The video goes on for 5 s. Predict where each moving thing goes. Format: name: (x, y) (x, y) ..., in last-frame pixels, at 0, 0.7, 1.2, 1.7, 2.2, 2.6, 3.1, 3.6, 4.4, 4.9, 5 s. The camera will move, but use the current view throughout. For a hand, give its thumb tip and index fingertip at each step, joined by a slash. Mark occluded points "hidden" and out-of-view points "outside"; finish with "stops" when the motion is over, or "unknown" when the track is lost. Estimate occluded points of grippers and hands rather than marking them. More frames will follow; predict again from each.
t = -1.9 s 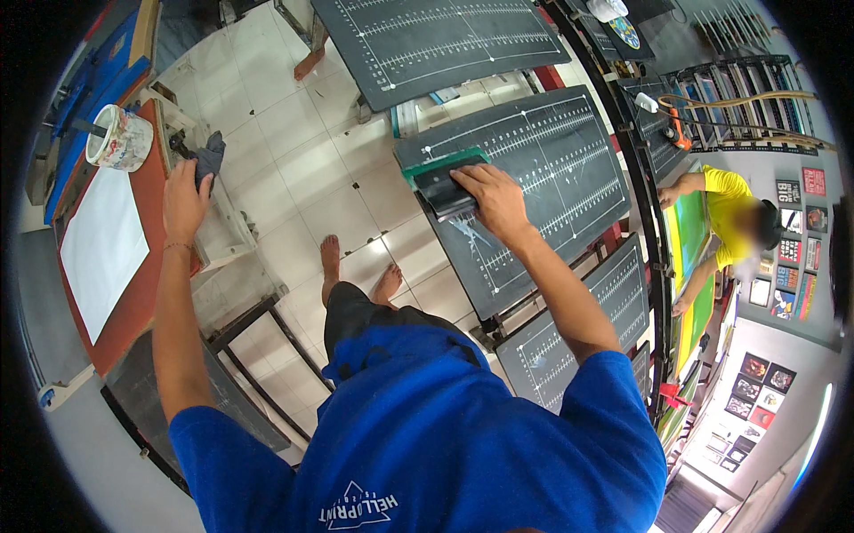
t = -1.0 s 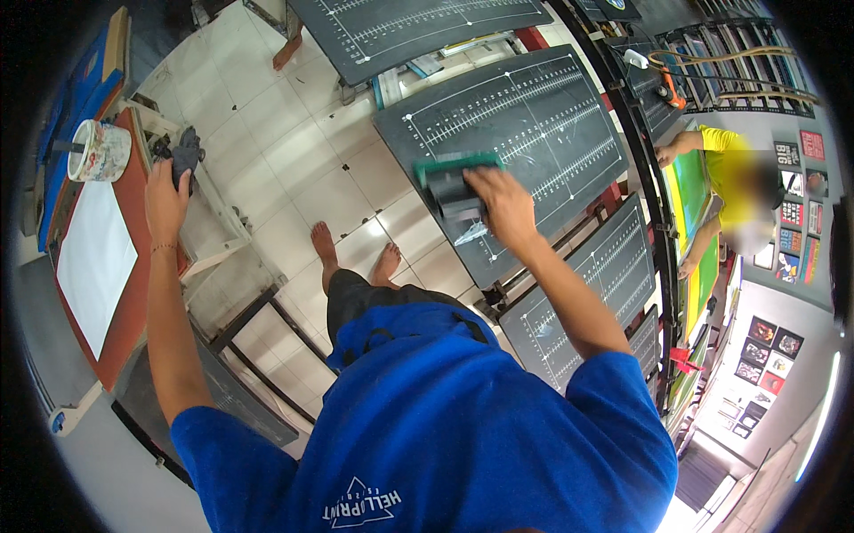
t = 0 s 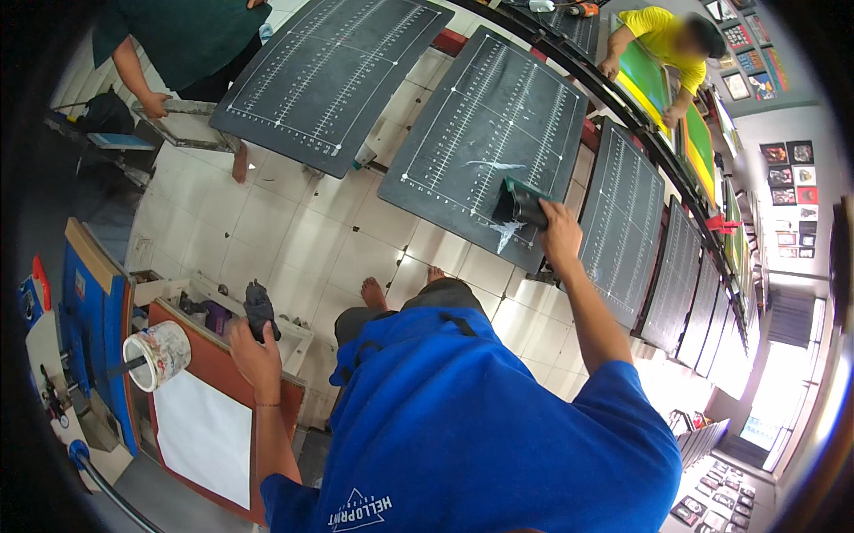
black squeegee with green blade: (523, 204) (447, 213) (420, 209) (447, 208) (483, 238) (420, 202) (416, 190) (484, 240) (463, 197) (510, 208) (503, 244)
right hand: (543, 224)/(537, 199) (453, 237)/(461, 213) (432, 232)/(437, 204) (459, 234)/(464, 206) (478, 264)/(491, 238) (419, 225)/(436, 208) (406, 216)/(422, 204) (484, 267)/(494, 245) (459, 217)/(477, 192) (508, 236)/(522, 201) (505, 273)/(516, 232)

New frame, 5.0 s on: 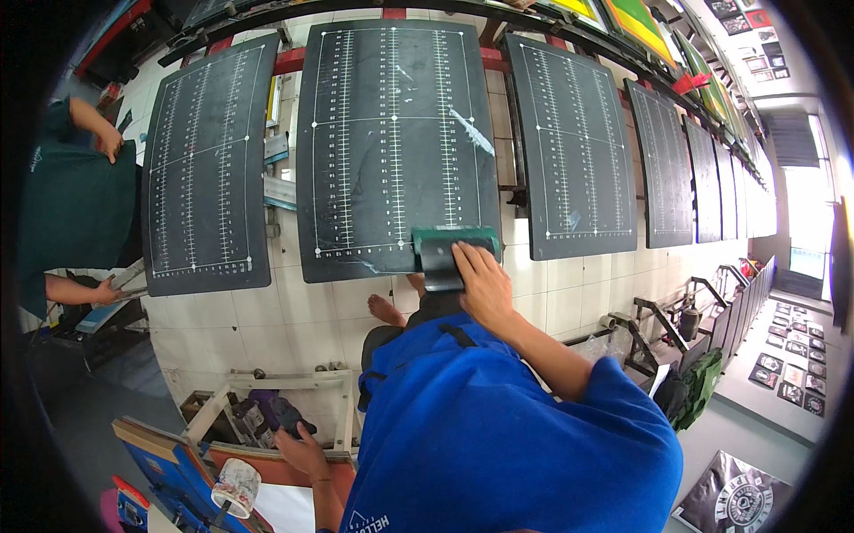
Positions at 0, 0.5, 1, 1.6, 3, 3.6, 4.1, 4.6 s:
black squeegee with green blade: (451, 255) (451, 72) (454, 128) (435, 98) (421, 168) (422, 139) (392, 117) (440, 108)
right hand: (468, 281)/(457, 239) (469, 93)/(458, 66) (480, 151)/(462, 114) (458, 112)/(445, 91) (447, 172)/(432, 153) (455, 150)/(437, 131) (421, 132)/(402, 112) (464, 129)/(456, 112)

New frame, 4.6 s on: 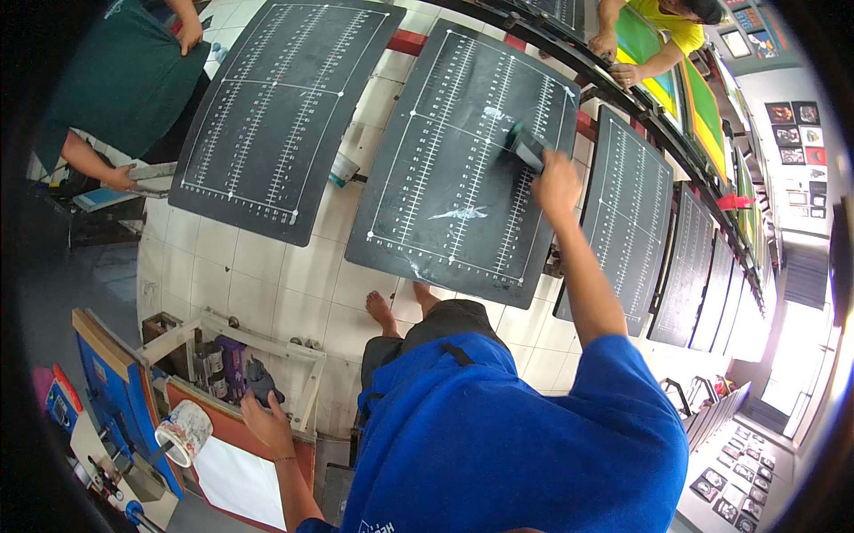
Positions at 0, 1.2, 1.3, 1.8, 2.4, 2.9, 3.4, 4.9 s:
black squeegee with green blade: (530, 148) (499, 155) (425, 240) (440, 241) (445, 201) (497, 119) (446, 57) (492, 144)
right hand: (543, 176)/(542, 158) (512, 185)/(508, 166) (461, 246)/(450, 224) (464, 258)/(456, 234) (466, 218)/(457, 196) (517, 145)/(513, 127) (474, 60)/(457, 49) (513, 166)/(508, 149)

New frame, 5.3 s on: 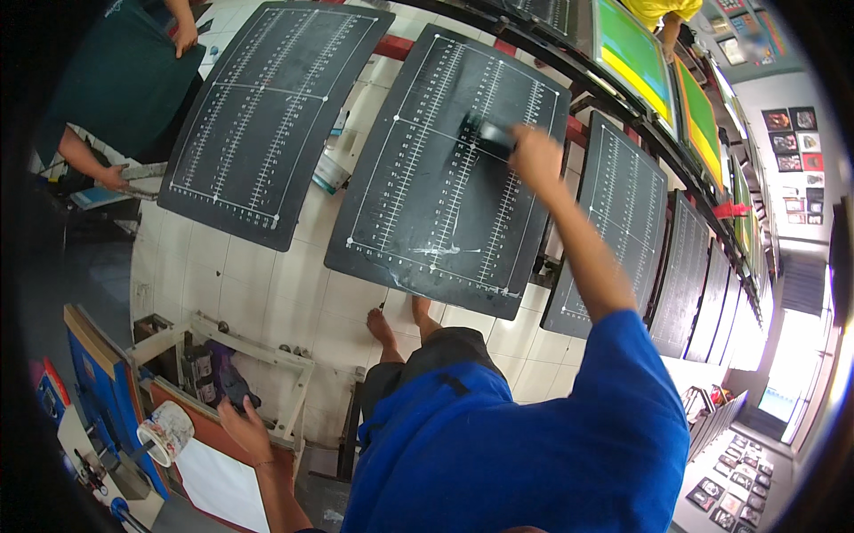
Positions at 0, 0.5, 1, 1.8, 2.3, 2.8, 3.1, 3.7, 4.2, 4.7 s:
black squeegee with green blade: (491, 135) (450, 182) (402, 145) (421, 273) (373, 253) (474, 211) (416, 274) (463, 269) (397, 254) (386, 245)
dark gray rag: (235, 386) (237, 391) (233, 390) (229, 385) (271, 376) (434, 426) (414, 414) (446, 431) (430, 426) (420, 425)
left hand: (242, 399)/(226, 396) (245, 403)/(229, 401) (242, 400)/(228, 399) (238, 393)/(223, 393) (288, 386)/(272, 389) (438, 426)/(434, 431) (421, 417)/(415, 423) (450, 431)/(446, 437) (436, 426)/(433, 433) (427, 425)/(424, 431)
right hand: (519, 154)/(510, 135) (492, 194)/(481, 173) (430, 164)/(427, 151) (459, 267)/(420, 266) (415, 252)/(381, 249) (499, 220)/(494, 205) (452, 273)/(440, 260) (499, 256)/(464, 261) (436, 236)/(398, 244) (425, 231)/(387, 236)

